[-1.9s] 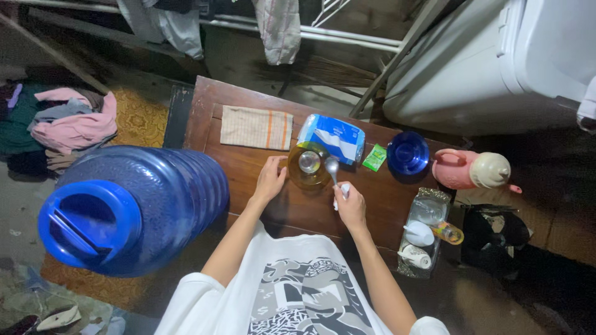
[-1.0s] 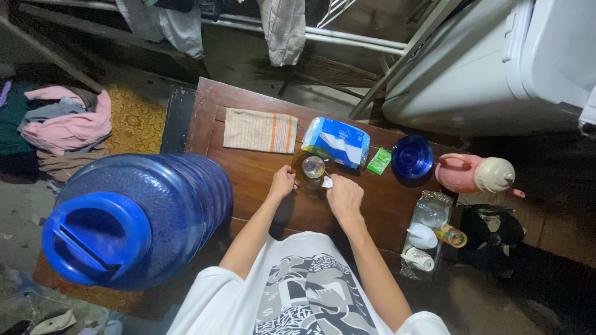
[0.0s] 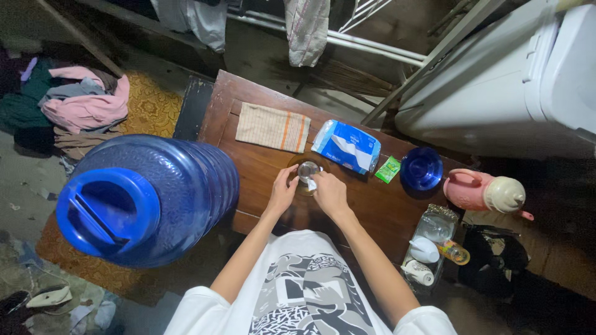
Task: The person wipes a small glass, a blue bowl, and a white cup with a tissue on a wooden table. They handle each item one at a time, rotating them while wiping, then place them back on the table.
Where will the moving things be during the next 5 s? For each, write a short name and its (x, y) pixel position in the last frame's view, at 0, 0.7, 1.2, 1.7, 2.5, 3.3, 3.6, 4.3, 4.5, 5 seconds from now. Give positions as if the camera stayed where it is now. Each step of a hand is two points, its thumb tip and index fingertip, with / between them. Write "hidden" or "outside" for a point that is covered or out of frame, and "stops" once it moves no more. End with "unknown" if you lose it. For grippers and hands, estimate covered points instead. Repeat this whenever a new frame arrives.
crumpled white tissue: (310, 184) (313, 185) (312, 186) (313, 186) (316, 186) (311, 184) (313, 182) (318, 186) (329, 197) (334, 212)
right hand: (319, 187)/(315, 180) (319, 183)/(311, 173) (316, 183)/(312, 173) (315, 184)/(311, 174) (318, 184)/(312, 173) (317, 182)/(314, 173) (317, 182)/(314, 173) (321, 185)/(316, 175) (330, 191)/(327, 183) (335, 211)/(335, 198)

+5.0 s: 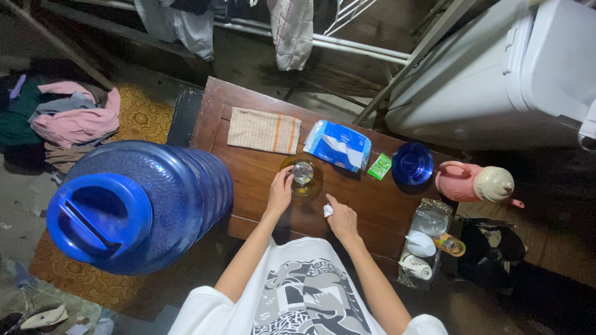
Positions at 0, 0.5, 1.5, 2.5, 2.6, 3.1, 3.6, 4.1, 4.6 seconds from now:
metal spoon: hidden hidden (387, 217) (421, 234) stops
crumpled white tissue: (328, 210) (324, 206) (377, 243) (416, 276) (417, 277) (436, 217) (435, 188) (440, 194) (431, 248)
blue glass bowl: (412, 164) (412, 164) (412, 164) (412, 164) (412, 164) (412, 164) (415, 165) (419, 165) (394, 213)
left hand: (291, 175)/(292, 166) (291, 175)/(292, 167) (324, 204)/(324, 188) (369, 249)/(374, 236) (372, 246)/(376, 234) (392, 205)/(398, 189) (398, 188)/(410, 169) (403, 190)/(405, 176) (400, 224)/(398, 213)
right hand: (329, 208)/(328, 196) (325, 205)/(324, 193) (374, 235)/(370, 230) (414, 261)/(406, 262) (415, 264)/(406, 264) (436, 202)/(428, 205) (435, 176)/(427, 186) (435, 183)/(431, 192) (429, 242)/(421, 247)

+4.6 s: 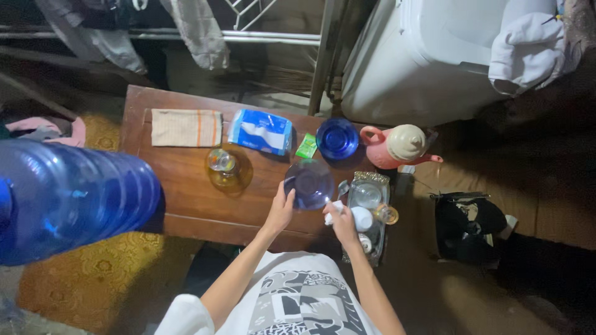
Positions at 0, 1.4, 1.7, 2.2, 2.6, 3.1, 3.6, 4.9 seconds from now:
crumpled white tissue: (333, 210) (270, 328) outside outside outside outside outside outside
blue glass bowl: (309, 185) (265, 310) outside outside outside outside outside (291, 318)
left hand: (294, 189)/(294, 180) outside/(227, 324) outside outside outside outside outside outside/(255, 332)
right hand: (329, 204)/(325, 211) outside outside outside outside outside outside outside

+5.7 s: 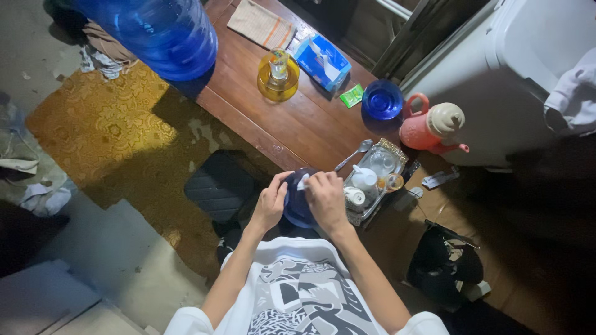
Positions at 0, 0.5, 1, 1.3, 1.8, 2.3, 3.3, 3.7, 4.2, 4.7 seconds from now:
crumpled white tissue: (304, 182) (301, 179) (300, 187) (321, 186) (318, 178) (319, 174) (343, 168) (351, 154) (324, 138) (298, 133)
blue glass bowl: (304, 198) (297, 191) (309, 186) (313, 188) (306, 190) (307, 199) (350, 177) (343, 164) (323, 139) (304, 136)
left hand: (284, 185)/(290, 174) (276, 181)/(280, 169) (286, 178)/(289, 165) (292, 179)/(296, 166) (284, 181)/(289, 169) (291, 183)/(299, 176) (340, 154)/(349, 154) (338, 141)/(346, 143) (318, 118)/(326, 120) (302, 114)/(311, 116)
right hand: (306, 191)/(305, 184) (306, 185)/(305, 178) (305, 194)/(304, 186) (323, 194)/(324, 186) (320, 188)/(321, 180) (317, 185)/(321, 177) (340, 176)/(343, 171) (346, 159)/(350, 153) (321, 144)/(324, 140) (287, 138)/(297, 133)

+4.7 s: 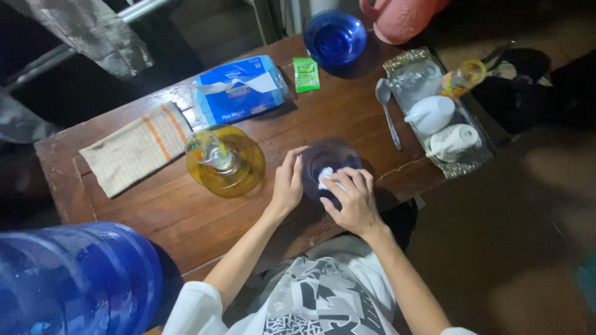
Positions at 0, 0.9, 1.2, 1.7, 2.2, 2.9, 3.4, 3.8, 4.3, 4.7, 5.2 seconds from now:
crumpled white tissue: (326, 178) (325, 153) (323, 165) (320, 166) (321, 159) (324, 166) (325, 156) (330, 154) (302, 163) (324, 148) (306, 168)
blue glass bowl: (330, 170) (322, 162) (321, 156) (320, 154) (326, 158) (316, 152) (323, 161) (313, 148) (316, 152) (319, 154) (307, 145)
left hand: (298, 158)/(305, 147) (294, 150)/(298, 139) (287, 147)/(292, 137) (287, 146)/(291, 136) (295, 152)/(297, 138) (283, 149)/(283, 133) (296, 154)/(300, 138) (282, 150)/(281, 133) (290, 153)/(289, 135) (295, 156)/(293, 137) (274, 145)/(276, 129)
right hand: (324, 197)/(325, 179) (325, 177)/(327, 147) (323, 186)/(323, 160) (326, 186)/(321, 166) (313, 201)/(308, 159) (322, 185)/(321, 163) (310, 193)/(310, 151) (325, 172)/(326, 150) (308, 204)/(303, 169) (315, 175)/(325, 135) (323, 190)/(314, 172)

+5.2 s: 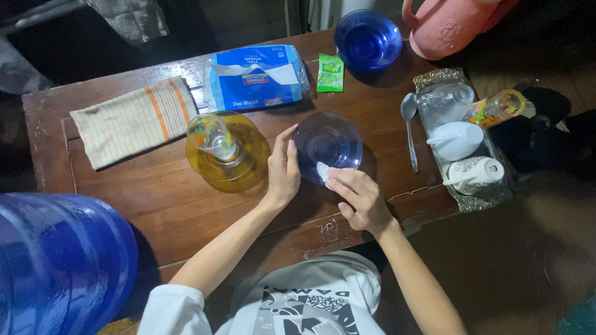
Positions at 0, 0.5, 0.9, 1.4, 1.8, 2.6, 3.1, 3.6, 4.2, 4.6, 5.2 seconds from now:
crumpled white tissue: (324, 172) (354, 138) (339, 145) (345, 171) (336, 179) (360, 141) (341, 168) (332, 165) (350, 159) (328, 165) (341, 161)
blue glass bowl: (327, 148) (333, 150) (346, 161) (343, 158) (333, 152) (338, 159) (327, 148) (341, 159) (327, 149) (331, 151) (341, 162)
left hand: (292, 142)/(296, 125) (302, 150)/(303, 127) (318, 163)/(320, 136) (310, 154)/(314, 134) (300, 152)/(303, 129) (305, 161)/(308, 134) (291, 145)/(294, 125) (309, 163)/(313, 139) (290, 146)/(293, 128) (296, 149)/(301, 133) (311, 160)/(317, 141)
right hand: (340, 199)/(331, 178) (339, 174)/(350, 143) (324, 190)/(335, 149) (328, 204)/(317, 181) (328, 212)/(321, 187) (335, 182)/(352, 140) (334, 199)/(338, 173) (317, 216)/(319, 173) (330, 195)/(339, 160) (311, 216)/(313, 172) (325, 193)/(329, 159)

